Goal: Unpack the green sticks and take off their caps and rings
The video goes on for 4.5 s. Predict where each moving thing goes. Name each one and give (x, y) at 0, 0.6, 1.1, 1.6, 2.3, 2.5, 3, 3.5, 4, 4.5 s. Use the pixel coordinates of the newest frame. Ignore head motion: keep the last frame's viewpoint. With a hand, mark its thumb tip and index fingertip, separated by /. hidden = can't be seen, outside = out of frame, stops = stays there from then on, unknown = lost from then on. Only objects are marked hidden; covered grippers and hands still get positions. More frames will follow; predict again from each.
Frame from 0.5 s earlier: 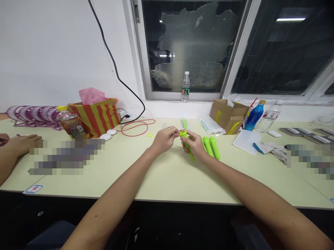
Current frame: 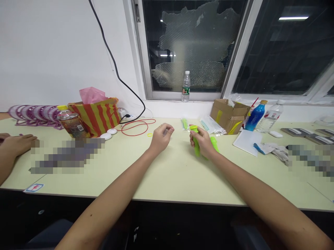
green plastic stick: (196, 141) (193, 143) (194, 143) (194, 143) (194, 143) (194, 143) (192, 144) (186, 141) (184, 141) (184, 143)
clear plastic cap: (168, 130) (169, 132) (169, 139) (170, 143) (170, 143) (170, 143) (170, 143) hidden hidden hidden
small yellow ring: (150, 135) (150, 135) (150, 135) (150, 135) hidden hidden hidden (166, 133) hidden hidden
left hand: (174, 130)/(174, 132) (171, 134)/(173, 130) (174, 140)/(173, 136) (150, 136)/(150, 135) (156, 141)/(157, 142) (157, 140)/(157, 141) (151, 128)/(153, 128) (180, 138)/(181, 134) (175, 138)/(176, 141) (176, 140)/(174, 143)
right hand: (190, 132)/(188, 127) (195, 128)/(189, 131) (195, 128)/(189, 131) (194, 129)/(189, 131) (194, 129)/(188, 132) (194, 129)/(188, 132) (191, 133)/(187, 132) (181, 143)/(180, 138) (181, 143)/(181, 132) (181, 146)/(179, 137)

